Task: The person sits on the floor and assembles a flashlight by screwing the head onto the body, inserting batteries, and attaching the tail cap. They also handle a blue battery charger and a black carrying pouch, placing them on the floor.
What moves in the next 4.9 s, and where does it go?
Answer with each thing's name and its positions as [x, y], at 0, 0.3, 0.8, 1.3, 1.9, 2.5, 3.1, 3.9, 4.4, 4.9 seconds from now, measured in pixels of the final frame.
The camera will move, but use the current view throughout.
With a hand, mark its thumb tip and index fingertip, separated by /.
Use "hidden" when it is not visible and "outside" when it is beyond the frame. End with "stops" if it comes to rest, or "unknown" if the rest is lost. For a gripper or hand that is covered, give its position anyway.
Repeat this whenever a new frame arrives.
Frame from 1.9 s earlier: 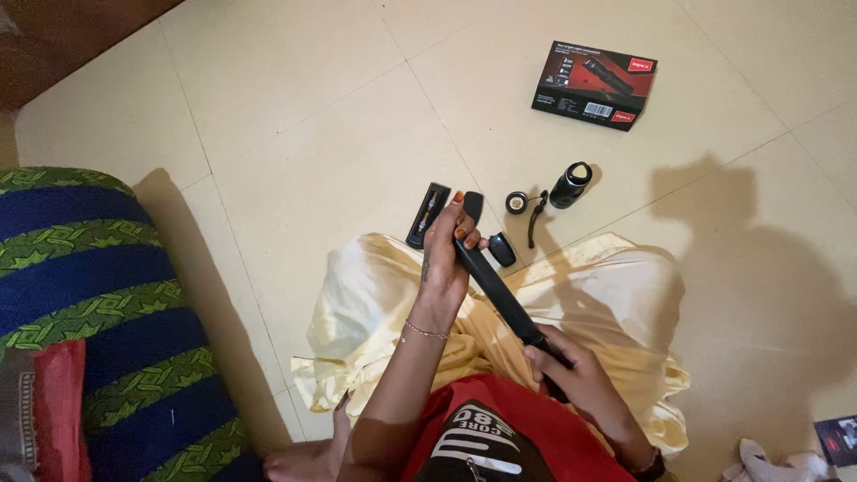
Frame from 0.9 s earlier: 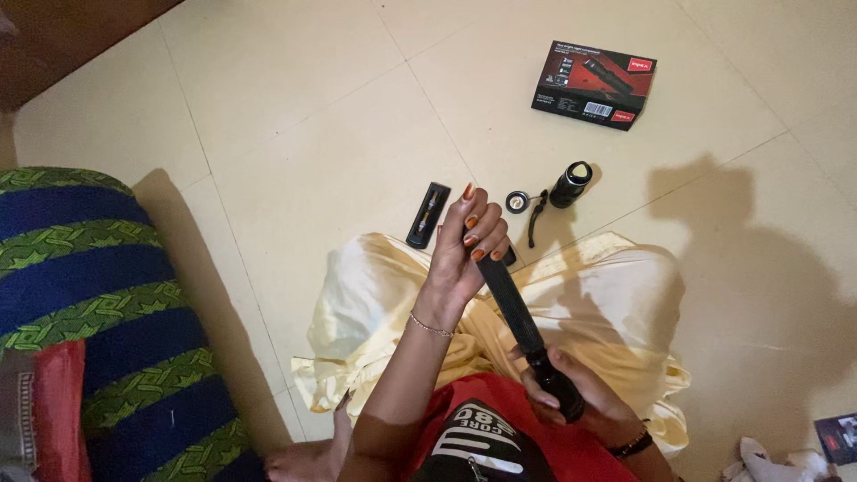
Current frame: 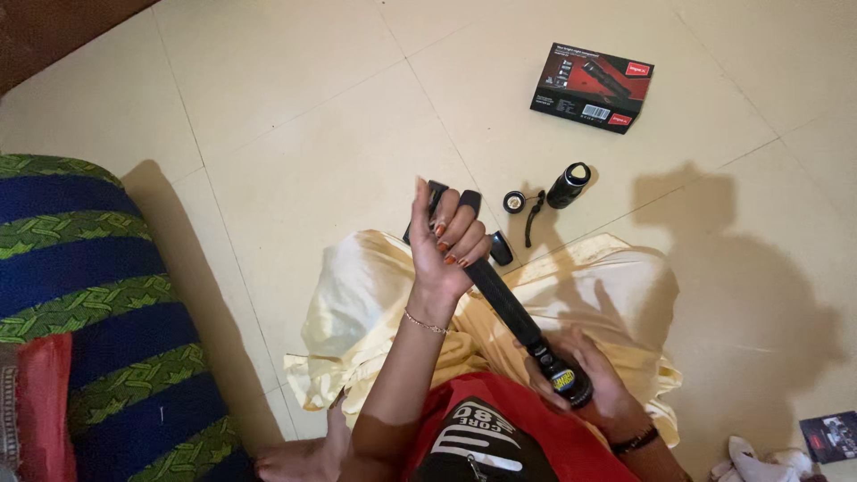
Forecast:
left hand: [418, 181]/[434, 232] [448, 175]/[443, 226] [436, 186]/[445, 228] [391, 182]/[422, 244] [446, 190]/[435, 237] [448, 184]/[435, 241] [443, 186]/[428, 240] [426, 195]/[425, 254] [450, 191]/[442, 245] [455, 201]/[454, 245]
right hand: [578, 323]/[518, 343] [544, 339]/[504, 357] [526, 350]/[530, 321] [569, 328]/[508, 350] [528, 353]/[515, 333] [526, 365]/[514, 350] [534, 343]/[501, 353] [539, 346]/[515, 354] [528, 363]/[509, 360] [521, 360]/[526, 350]

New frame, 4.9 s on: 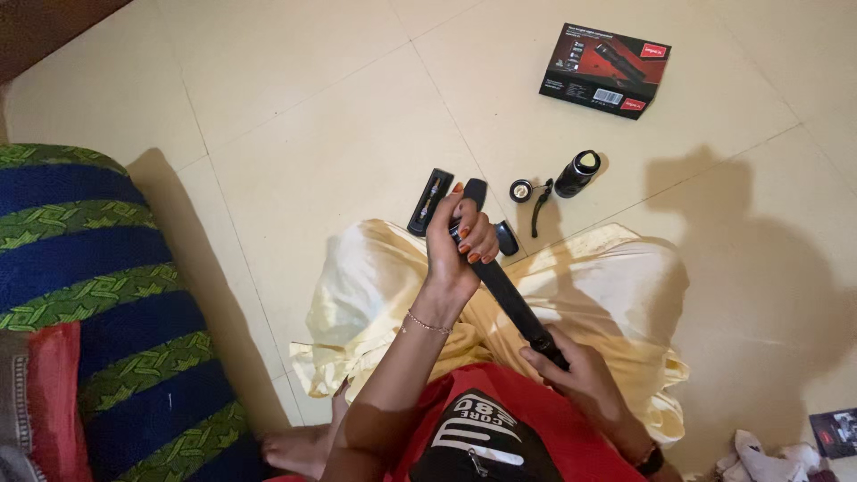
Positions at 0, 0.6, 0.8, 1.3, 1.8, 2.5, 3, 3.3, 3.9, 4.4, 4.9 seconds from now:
long black flashlight: [516, 307] [525, 325] [526, 321] [517, 314] [516, 326] [514, 318] [505, 309] [498, 319] [502, 315] [502, 305] [502, 321]
flashlight tail cap with spring: hidden hidden hidden hidden hidden hidden hidden hidden [455, 228] [448, 229] [450, 245]
left hand: [455, 190]/[455, 235] [475, 186]/[453, 248] [478, 183]/[453, 247] [470, 173]/[460, 233] [415, 178]/[435, 245] [460, 184]/[446, 233] [448, 183]/[442, 231] [398, 186]/[419, 256] [446, 185]/[448, 233] [431, 194]/[450, 230] [425, 188]/[438, 258]
right hand: [523, 351]/[527, 341] [554, 347]/[517, 359] [554, 349]/[522, 352] [537, 360]/[523, 336] [553, 340]/[515, 383] [542, 343]/[524, 361] [521, 341]/[518, 349] [515, 357]/[504, 353] [511, 355]/[506, 358] [510, 346]/[525, 345] [526, 358]/[501, 356]

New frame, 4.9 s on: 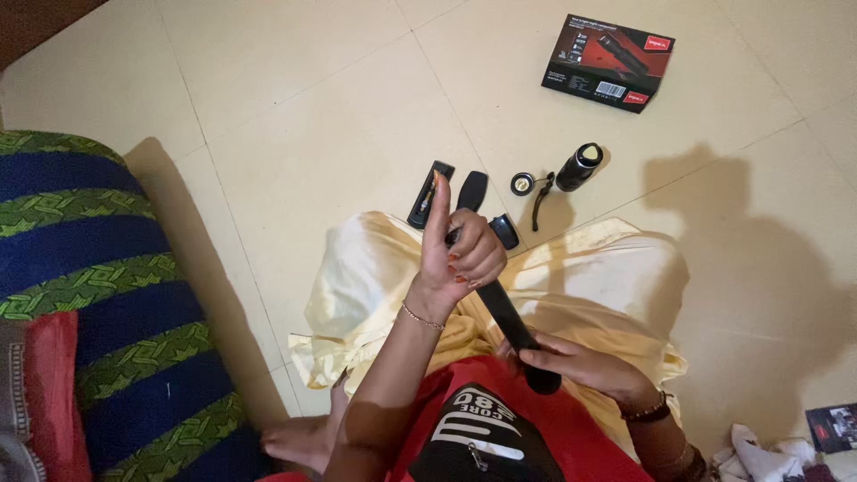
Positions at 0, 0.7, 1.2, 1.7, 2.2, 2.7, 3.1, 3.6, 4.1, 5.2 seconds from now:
long black flashlight: [505, 315] [507, 303] [512, 306] [514, 299] [520, 297] [523, 303] [524, 300] [534, 300] [550, 292] [556, 286]
flashlight tail cap with spring: [454, 237] [471, 221] [490, 223] [490, 222] [484, 228] [475, 223] [473, 191] [479, 180] [490, 182] [495, 200]
left hand: [430, 178]/[442, 250] [466, 173]/[466, 228] [491, 170]/[485, 234] [491, 166]/[487, 232] [454, 160]/[476, 237] [442, 160]/[469, 227] [446, 175]/[472, 187] [455, 168]/[499, 169] [472, 169]/[503, 173] [488, 178]/[498, 202]
right hand: [528, 352]/[503, 350] [512, 345]/[505, 343] [512, 349]/[505, 348] [512, 338]/[508, 340] [517, 338]/[517, 339] [518, 337]/[517, 335] [520, 339]/[519, 336] [522, 337]/[520, 332] [537, 329]/[531, 325] [540, 323]/[533, 324]

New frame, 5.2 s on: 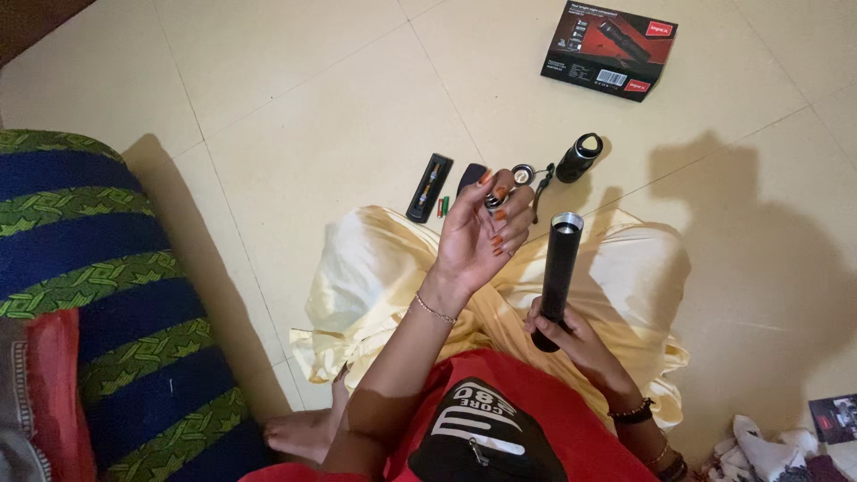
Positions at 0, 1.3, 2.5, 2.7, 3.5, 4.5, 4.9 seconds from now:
long black flashlight: [556, 283] [566, 278] [574, 277] [574, 273] [585, 236] [588, 257] [581, 287]
flashlight tail cap with spring: [493, 197] [501, 178] [459, 164] [465, 157] hidden [467, 138] [467, 138]
left hand: [486, 175]/[495, 198] [487, 178]/[526, 171] [473, 161]/[466, 162] [480, 159]/[470, 155] [474, 147]/[475, 136] [528, 184]/[537, 170] [579, 284]/[600, 237]
right hand: [539, 320]/[533, 320] [545, 317]/[539, 319] [546, 313]/[543, 309] [547, 308]/[541, 306] [553, 264]/[550, 262] [548, 265]/[555, 253] [563, 293]/[563, 284]

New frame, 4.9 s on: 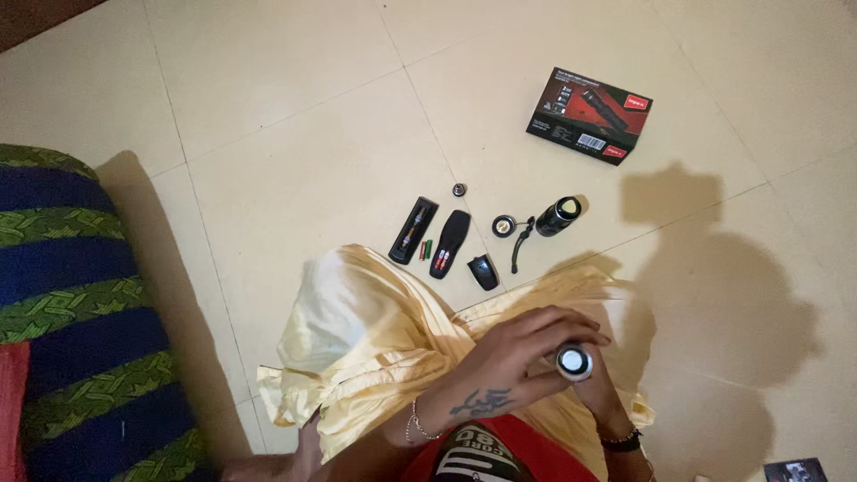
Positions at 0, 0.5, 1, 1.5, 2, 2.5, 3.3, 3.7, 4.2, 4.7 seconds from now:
long black flashlight: [573, 359] [555, 371] [539, 347] [559, 336] [574, 342] [559, 355] [512, 379] [514, 381] [522, 387] [526, 387]
left hand: [583, 380]/[606, 337] [549, 381]/[576, 354] [551, 370]/[562, 346] [546, 391]/[547, 331] [542, 394]/[546, 362] [548, 354]/[545, 365] [542, 267]/[557, 296] [546, 268]/[566, 305] [566, 275]/[583, 307] [563, 253]/[608, 272]
right hand: [549, 352]/[549, 341] [537, 346]/[536, 321] [578, 311]/[553, 302] [604, 309]/[582, 299] [617, 317]/[597, 316] [600, 319]/[570, 310] [530, 328]/[505, 334] [533, 334]/[505, 334] [547, 340]/[518, 339] [553, 348]/[521, 343]

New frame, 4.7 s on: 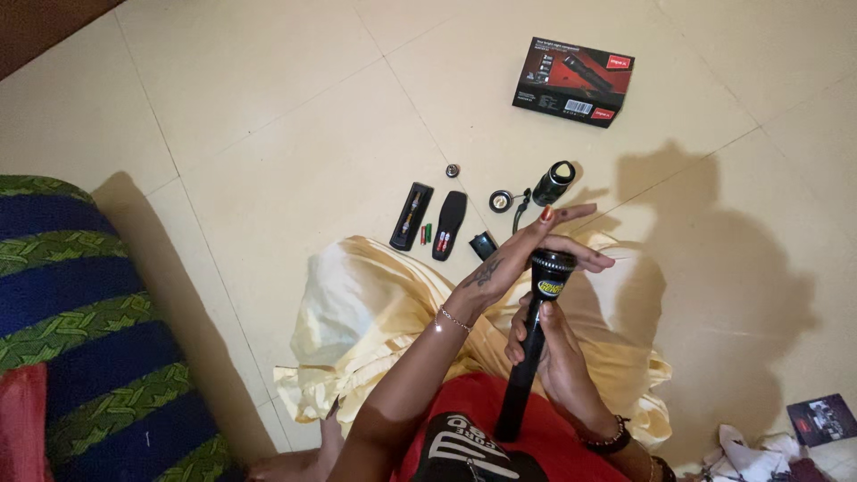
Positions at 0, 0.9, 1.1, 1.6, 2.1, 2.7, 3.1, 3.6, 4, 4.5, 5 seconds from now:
long black flashlight: [530, 345] [525, 346] [528, 339] [602, 282] [603, 285] [596, 290] [595, 294] [598, 305] [562, 336] [561, 350] [563, 353]
left hand: [549, 204]/[599, 221] [551, 225]/[583, 262] [549, 210]/[584, 235] [529, 274]/[555, 254] [568, 360]/[592, 313] [552, 368]/[582, 324] [553, 372]/[584, 325] [562, 384]/[595, 336] [569, 267]/[554, 248] [541, 224]/[548, 227] [584, 240]/[606, 241]
right hand: [553, 305]/[522, 304] [544, 298]/[516, 305] [546, 291]/[519, 298] [647, 230]/[621, 236] [640, 237]/[615, 242] [629, 236]/[606, 243] [628, 240]/[606, 245] [628, 254]/[605, 258] [586, 289]/[568, 293] [591, 294]/[561, 297] [597, 295]/[565, 297]

